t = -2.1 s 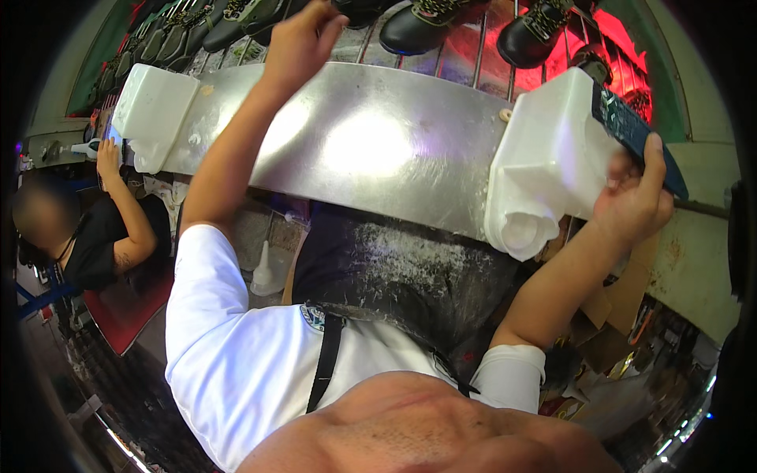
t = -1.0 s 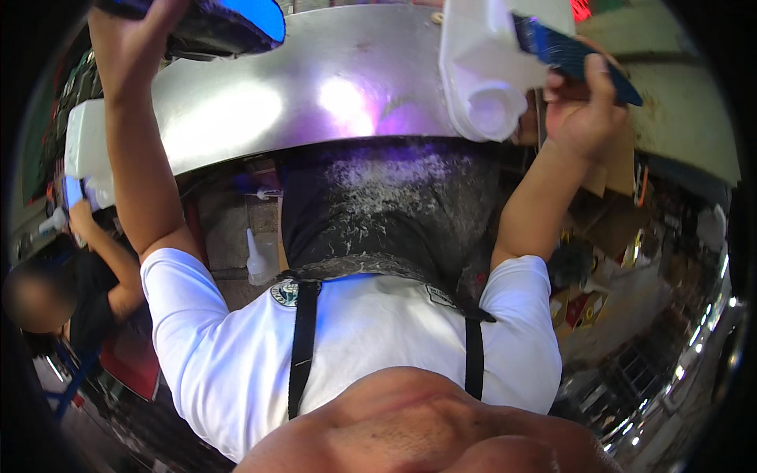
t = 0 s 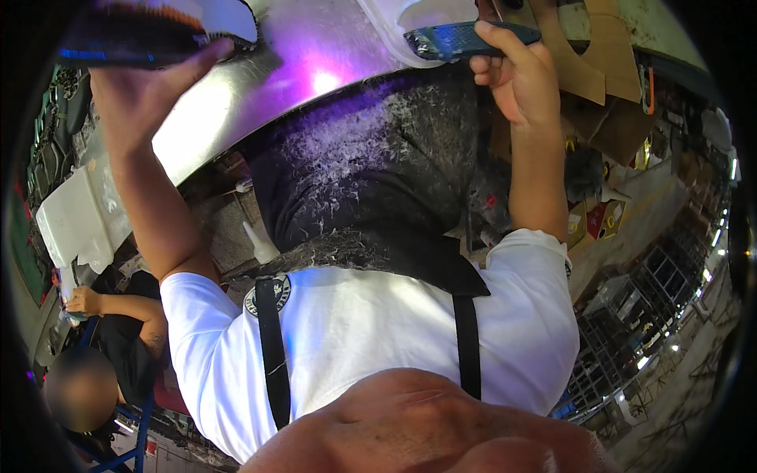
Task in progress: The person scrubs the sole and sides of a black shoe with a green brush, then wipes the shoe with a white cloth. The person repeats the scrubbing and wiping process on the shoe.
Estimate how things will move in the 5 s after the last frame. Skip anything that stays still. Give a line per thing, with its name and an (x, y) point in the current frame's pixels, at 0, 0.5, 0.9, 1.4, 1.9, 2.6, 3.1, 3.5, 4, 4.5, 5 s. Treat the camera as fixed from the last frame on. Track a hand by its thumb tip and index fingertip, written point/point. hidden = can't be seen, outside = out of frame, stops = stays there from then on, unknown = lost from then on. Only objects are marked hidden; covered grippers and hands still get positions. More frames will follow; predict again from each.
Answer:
green brush: (471, 39) (328, 92) (321, 154) (315, 126) (321, 109) (318, 40) (314, 46) (314, 80) (344, 141) (357, 219) (378, 258)
black leather shoe with yellow stitching: (160, 32) (233, 164) (241, 172) (241, 172) (240, 170) (236, 149) (237, 152) (238, 162) (245, 172) (256, 180) (268, 166)
left hand: (215, 49)/(175, 14) (242, 176)/(202, 180) (250, 169)/(210, 196) (253, 171)/(213, 202) (255, 172)/(212, 204) (257, 175)/(213, 212) (254, 175)/(214, 210) (254, 171)/(214, 208) (252, 195)/(235, 198) (244, 172)/(230, 173) (235, 133)/(222, 132)
right hand: (484, 30)/(476, 24) (371, 78)/(340, 80) (336, 175)/(309, 141) (304, 139)/(296, 109) (308, 128)/(303, 107) (300, 52)/(297, 37) (301, 57)/(293, 35) (312, 95)/(293, 75) (347, 156)/(320, 132) (356, 228)/(340, 195) (381, 255)/(364, 230)

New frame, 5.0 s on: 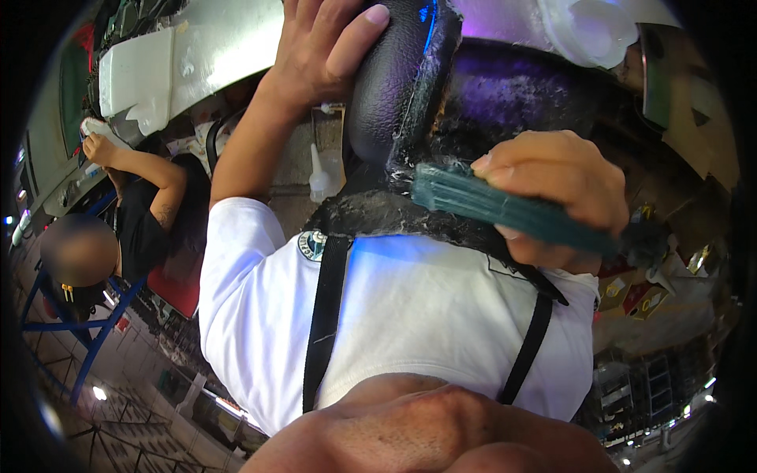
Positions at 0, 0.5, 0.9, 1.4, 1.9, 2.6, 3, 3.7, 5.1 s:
green brush: (511, 209) (535, 167) (612, 57) (649, 149) (710, 125) (629, 16) hidden (579, 5) (564, 24)
black leather shoe with yellow stitching: (402, 71) (405, 22) (422, 25) (446, 5) outside outside outside outside (415, 27)
left hand: (375, 27)/(374, 10) (380, 1)/outside (400, 7)/outside (421, 3)/outside (423, 38)/outside unknown
right hand: (514, 207)/(509, 171) (525, 164)/(530, 117) (630, 93)/(589, 26) (623, 169)/(648, 95) unknown

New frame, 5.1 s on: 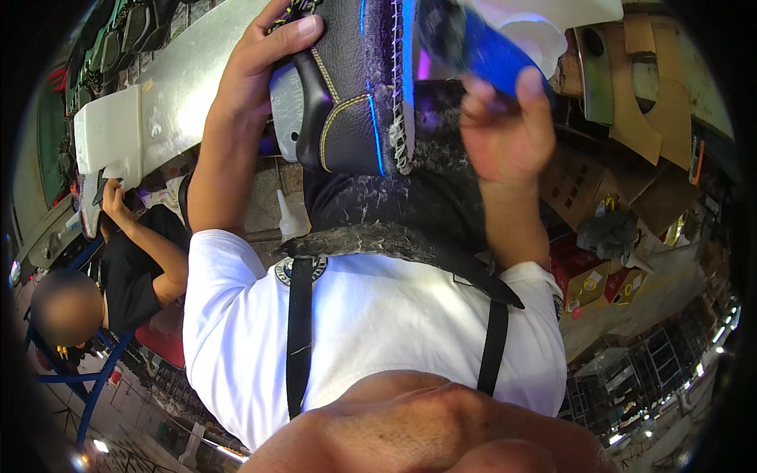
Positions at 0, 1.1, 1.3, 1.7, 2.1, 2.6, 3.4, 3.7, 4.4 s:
green brush: (487, 53) (500, 178) (514, 111) (521, 90) (552, 54) outside (533, 122) (511, 146) (510, 146)
black leather shoe with yellow stitching: (352, 83) (348, 94) (346, 88) (357, 87) (368, 88) (383, 98) (367, 95) (352, 100) (335, 113)
left hand: (322, 22)/outside (330, 23)/outside (316, 31)/outside (324, 45)/outside (335, 87)/outside (332, 140)/(340, 10) (334, 104)/outside (324, 102)/outside (306, 42)/outside
right hand: (540, 76)/(494, 49) (494, 203)/(495, 150) (502, 128)/(499, 86) (499, 94)/(510, 57) (536, 57)/(540, 23) outside (514, 126)/(528, 78) (498, 158)/(507, 108) (508, 173)/(487, 117)

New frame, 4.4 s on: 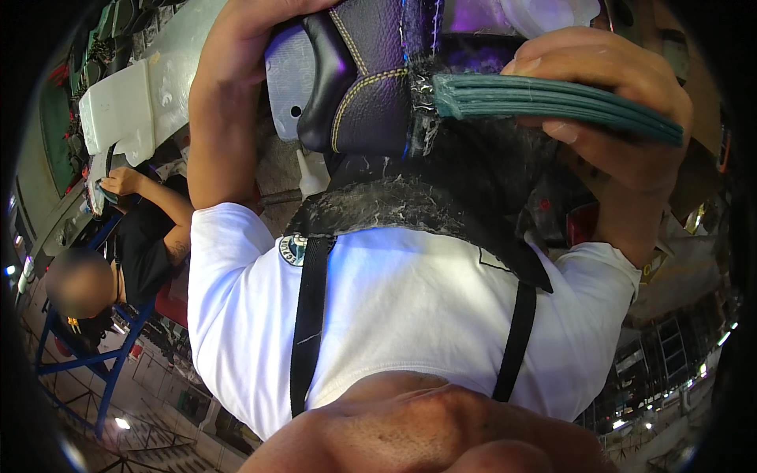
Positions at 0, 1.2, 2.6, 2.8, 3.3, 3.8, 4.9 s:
green brush: (556, 102) hidden (664, 41) hidden hidden hidden hidden
black leather shoe with yellow stitching: (364, 61) outside (361, 43) (294, 22) outside hidden hidden
left hand: outside outside (323, 12)/(442, 23) (251, 9)/outside unknown
right hand: (553, 130)/(533, 70) (658, 120)/(658, 61) unknown

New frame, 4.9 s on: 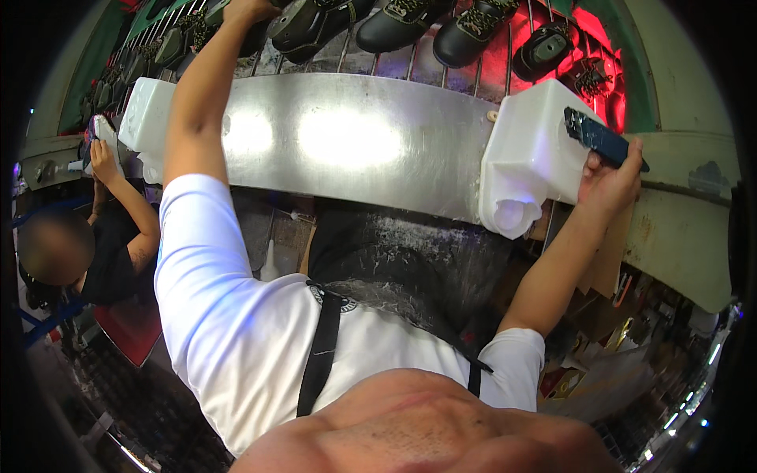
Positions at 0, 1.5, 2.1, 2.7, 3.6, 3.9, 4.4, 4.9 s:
green brush: (603, 140) (531, 229) (422, 211) (422, 278) (443, 208) (450, 192) (476, 166) (449, 208)
black leather shoe with yellow stitching: (251, 30) (342, 183) (363, 219) (365, 223) (366, 213) stops
left hand: (277, 10)/outside (348, 184)/(365, 146) (350, 230)/(351, 219) (345, 234)/(351, 217) (343, 242)/(353, 230) (345, 256)/(361, 238) (346, 260)/(347, 255) (357, 241)/(351, 253)
right hand: (639, 139)/(611, 139) (543, 233)/(538, 222) (436, 225)/(423, 203) (433, 281)/(424, 260) (433, 215)/(435, 199) (441, 196)/(444, 179) (453, 160)/(452, 158) (444, 214)/(442, 195)

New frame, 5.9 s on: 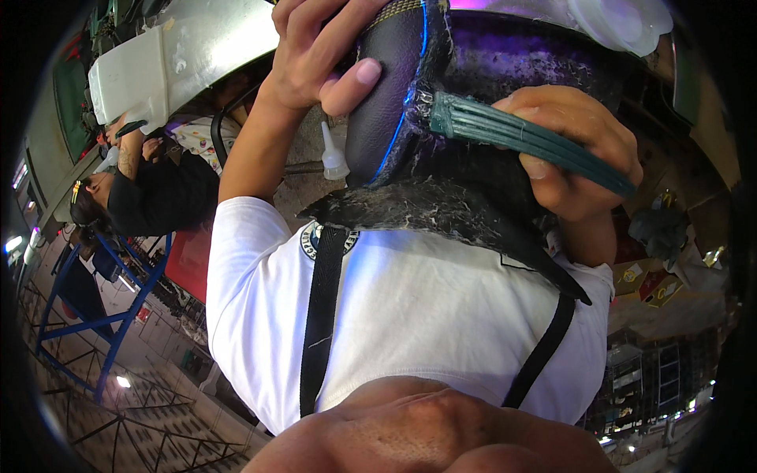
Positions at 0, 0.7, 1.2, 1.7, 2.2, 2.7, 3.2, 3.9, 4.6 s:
green brush: (532, 138) (559, 217) (668, 206) hidden (621, 3) hidden hidden hidden outside
black leather shoe with yellow stitching: (396, 71) (419, 67) outside outside outside outside outside outside outside
left hand: (361, 73)/(367, 16) (389, 4)/outside unknown
right hand: (517, 145)/(533, 109) (549, 236)/(564, 172) (653, 222)/(691, 158) unknown

